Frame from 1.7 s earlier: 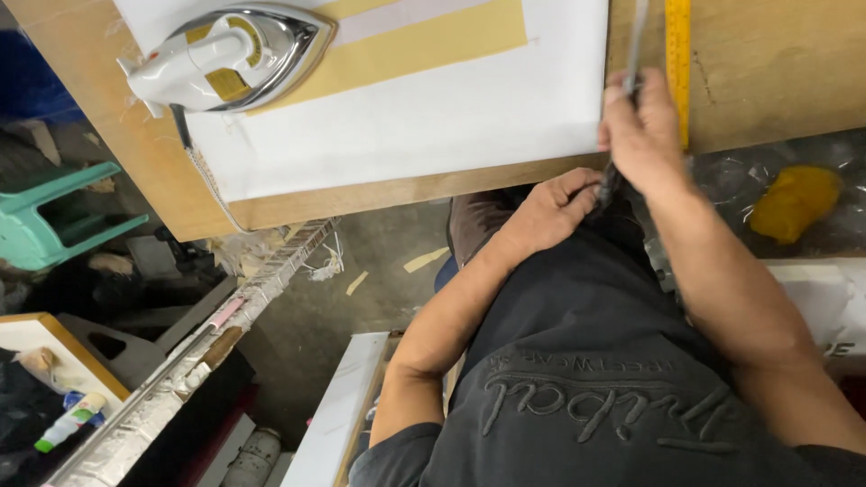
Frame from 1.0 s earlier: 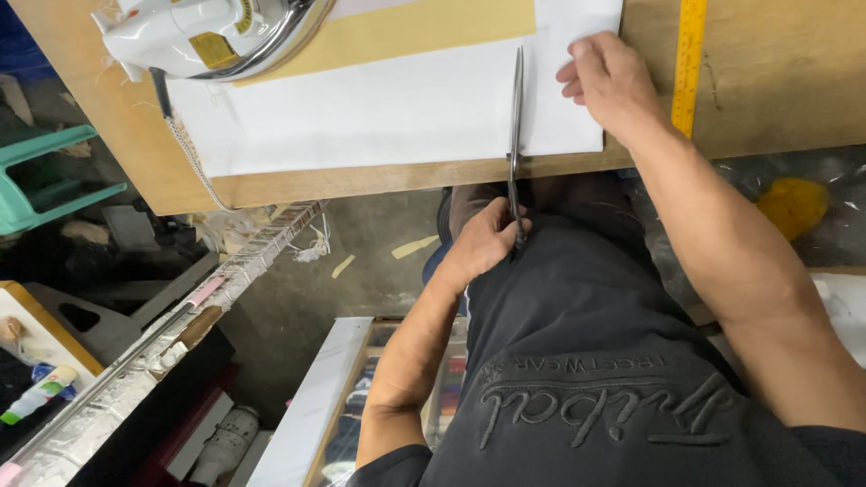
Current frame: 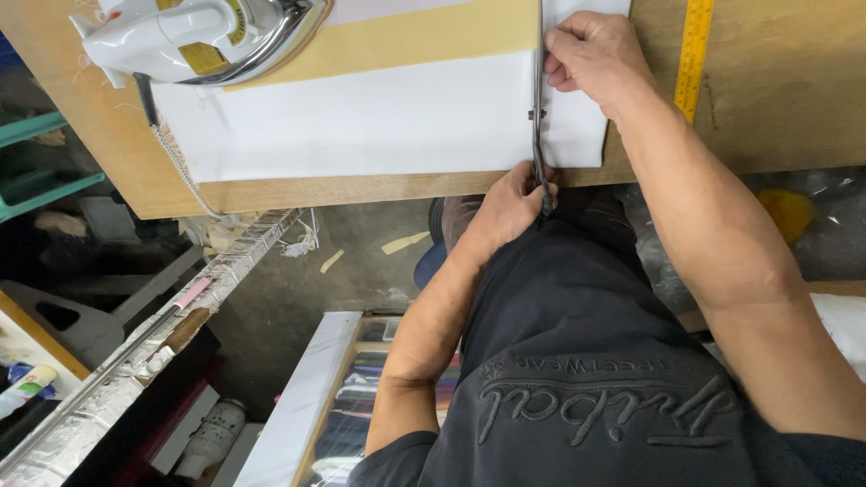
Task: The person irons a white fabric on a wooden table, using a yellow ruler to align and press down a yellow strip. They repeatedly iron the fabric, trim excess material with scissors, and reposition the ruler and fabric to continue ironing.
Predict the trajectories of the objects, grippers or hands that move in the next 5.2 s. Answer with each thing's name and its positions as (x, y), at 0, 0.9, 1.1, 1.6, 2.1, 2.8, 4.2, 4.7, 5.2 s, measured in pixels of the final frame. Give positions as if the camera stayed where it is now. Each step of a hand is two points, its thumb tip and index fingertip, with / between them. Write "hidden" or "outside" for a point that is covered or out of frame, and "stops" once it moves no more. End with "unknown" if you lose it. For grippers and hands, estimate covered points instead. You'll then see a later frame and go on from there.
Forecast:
white and chrome clothes iron: (200, 37) (200, 37) (200, 37) (200, 37) (200, 37) (200, 37) (200, 37) (200, 37) (236, 33)
large metal tailor's scissors: (537, 118) (537, 94) (537, 93) (538, 77) (538, 71) (548, 77) (757, 54) hidden hidden
left hand: (549, 187)/(551, 183) (548, 167)/(551, 165) (548, 166)/(551, 165) (540, 154)/(549, 152) (540, 149)/(552, 146) (543, 158)/(545, 160) (628, 110)/(652, 59) (435, 124)/(432, 88) (211, 37)/(190, 23)
right hand: (546, 34)/(544, 51) (549, 38)/(546, 54) (549, 38)/(545, 54) (551, 39)/(547, 55) (550, 38)/(546, 53) (577, 50)/(571, 57) (741, 45)/(768, 31) unknown

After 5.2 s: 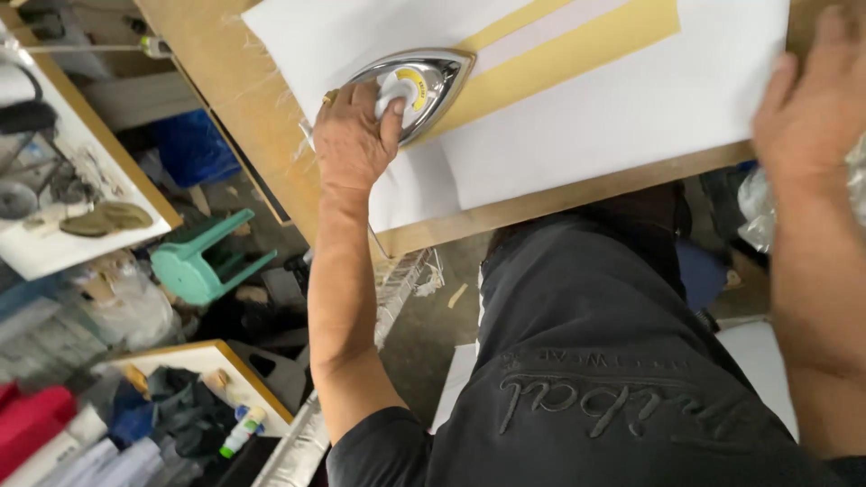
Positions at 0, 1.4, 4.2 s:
white and chrome clothes iron: (395, 100) (426, 72) (428, 65)
left hand: (396, 101)/(375, 98) (459, 66)/(423, 60) (458, 53)/(431, 52)

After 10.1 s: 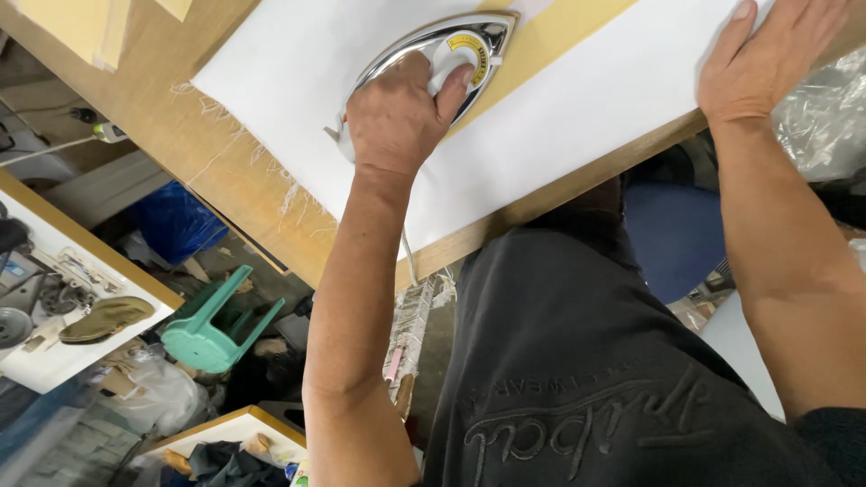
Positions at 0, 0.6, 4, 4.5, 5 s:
white and chrome clothes iron: (426, 81) (436, 77) (478, 68) stops
left hand: (468, 70)/(418, 90) (476, 64)/(425, 85) (380, 203)/(379, 208) (379, 243)/(376, 245) (391, 216)/(388, 219)

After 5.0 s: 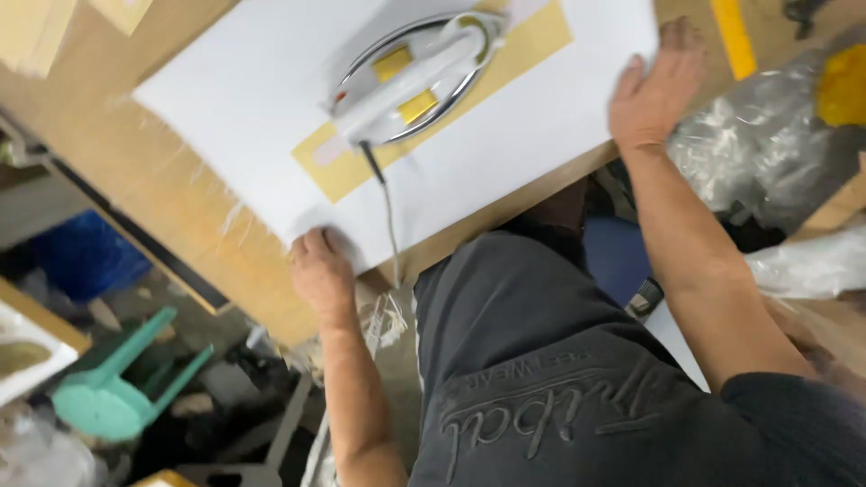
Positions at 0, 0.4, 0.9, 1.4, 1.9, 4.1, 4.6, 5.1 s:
white and chrome clothes iron: (417, 78) (417, 78) (417, 78) hidden hidden (446, 47) (466, 35) (476, 30)
large metal tailor's scissors: (801, 14) hidden hidden hidden (359, 288) outside stops
left hand: (326, 234)/(323, 238) (316, 239)/(311, 247) (304, 244)/(299, 251) (309, 240)/(303, 245) (296, 246)/(294, 246) (469, 29)/(427, 56) (498, 16)/(453, 43) (509, 7)/(460, 35)
right hand: (638, 54)/(670, 22) (741, 20)/(759, 4) unknown

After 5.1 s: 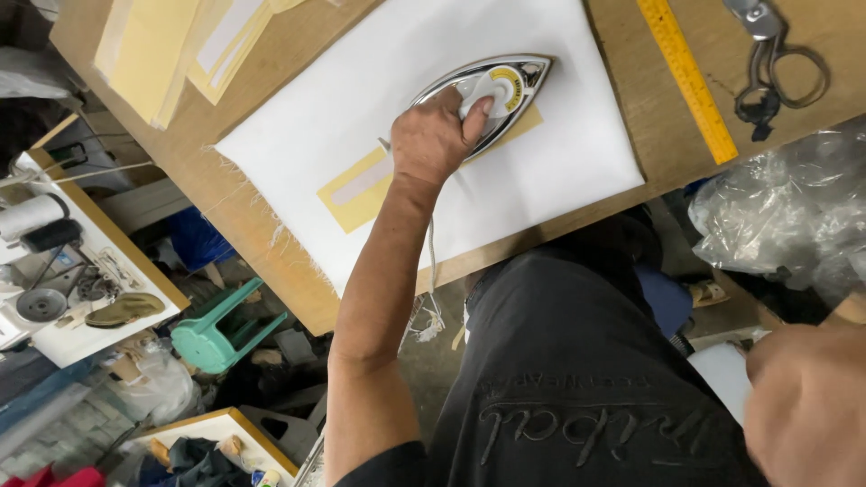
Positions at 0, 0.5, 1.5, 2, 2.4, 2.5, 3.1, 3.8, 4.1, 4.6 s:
white and chrome clothes iron: (474, 108) (465, 111) (454, 124) (447, 131) (441, 136) (440, 137) (462, 108) stops

